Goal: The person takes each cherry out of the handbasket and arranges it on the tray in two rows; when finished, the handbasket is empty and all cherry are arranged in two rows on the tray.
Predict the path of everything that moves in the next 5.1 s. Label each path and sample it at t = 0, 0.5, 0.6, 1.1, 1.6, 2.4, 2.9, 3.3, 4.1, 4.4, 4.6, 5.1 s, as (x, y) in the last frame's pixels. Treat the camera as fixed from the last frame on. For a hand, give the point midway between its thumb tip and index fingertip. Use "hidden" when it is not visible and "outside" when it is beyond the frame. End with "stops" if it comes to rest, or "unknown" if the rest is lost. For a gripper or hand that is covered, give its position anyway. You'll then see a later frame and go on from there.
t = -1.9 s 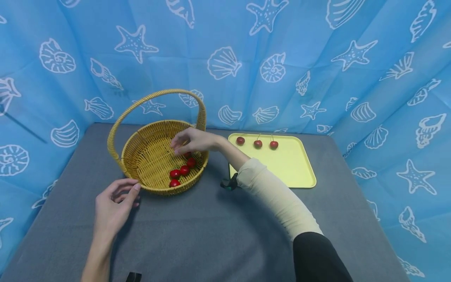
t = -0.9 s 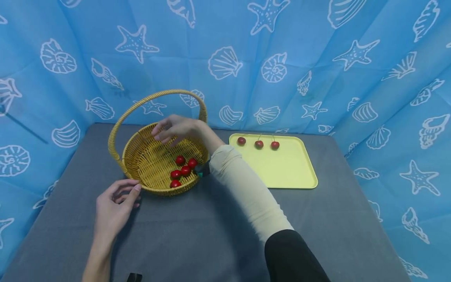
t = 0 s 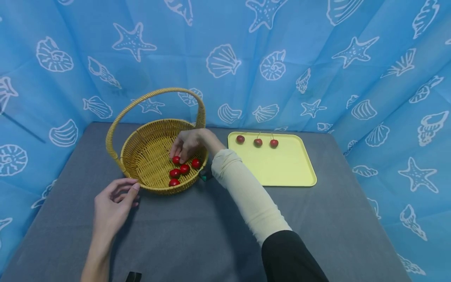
red cherry: (176, 160) (175, 160) (175, 160) (172, 151) (191, 141) (259, 129) (285, 134) (288, 140) (290, 143) stops
right hand: (181, 161) (180, 161) (180, 160) (177, 151) (195, 142) (262, 132) (287, 135) (291, 141) (294, 144) (296, 142) (296, 138) (284, 131)

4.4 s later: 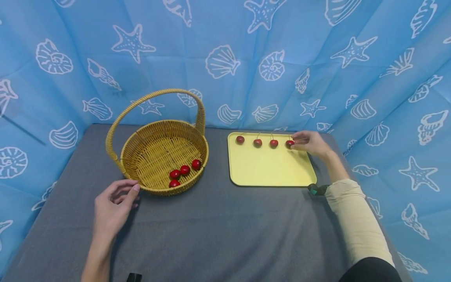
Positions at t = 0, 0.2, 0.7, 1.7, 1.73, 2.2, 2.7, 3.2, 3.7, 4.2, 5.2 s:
red cherry: (185, 170) (185, 170) (185, 170) (185, 170) (185, 170) (185, 170) (185, 170) (174, 174) (172, 178) (175, 170) (225, 148)
right hand: (296, 142) (296, 138) (284, 131) (207, 146) (204, 147) (179, 155) (176, 159) (174, 174) (175, 179) (178, 172) (229, 151)

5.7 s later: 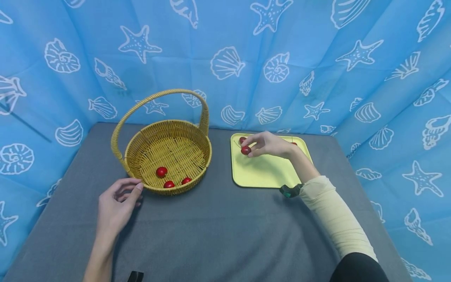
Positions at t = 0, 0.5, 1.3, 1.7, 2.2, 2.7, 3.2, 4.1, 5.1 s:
red cherry: (246, 150) (245, 157) stops
right hand: (250, 153) (250, 161) (250, 157) (240, 151) (220, 148) (195, 147) (167, 144) (158, 152) (164, 174)

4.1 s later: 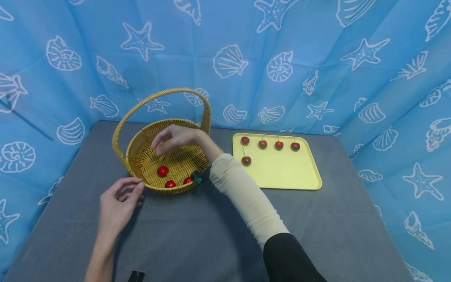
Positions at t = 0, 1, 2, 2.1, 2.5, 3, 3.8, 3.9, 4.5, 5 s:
red cherry: (163, 171) (160, 174) (157, 182) (158, 182) (160, 180) (167, 157) (231, 139) (240, 137) (260, 145) (263, 153)
right hand: (160, 151) (165, 173) (162, 180) (162, 180) (162, 179) (170, 157) (235, 141) (243, 140) (262, 143) (267, 155)

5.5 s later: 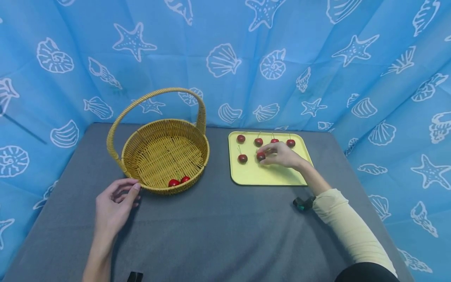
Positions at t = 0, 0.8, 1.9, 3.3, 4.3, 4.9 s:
right hand: (263, 159) (266, 156) (228, 150) (158, 146) (167, 175) (168, 184)

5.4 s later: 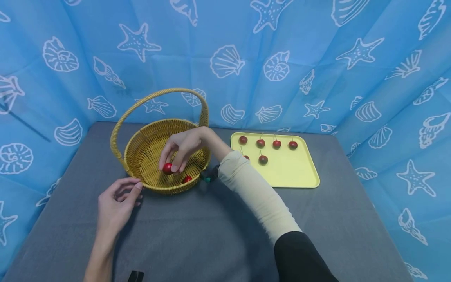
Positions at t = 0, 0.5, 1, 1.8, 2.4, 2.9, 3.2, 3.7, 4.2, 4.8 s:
red cherry: (168, 168) (189, 158) (227, 149) (268, 153) (280, 154) (279, 159) stops
right hand: (171, 170) (192, 159) (231, 151) (271, 154) (283, 155) (282, 161) (281, 162) (282, 158) (260, 154) (215, 156)

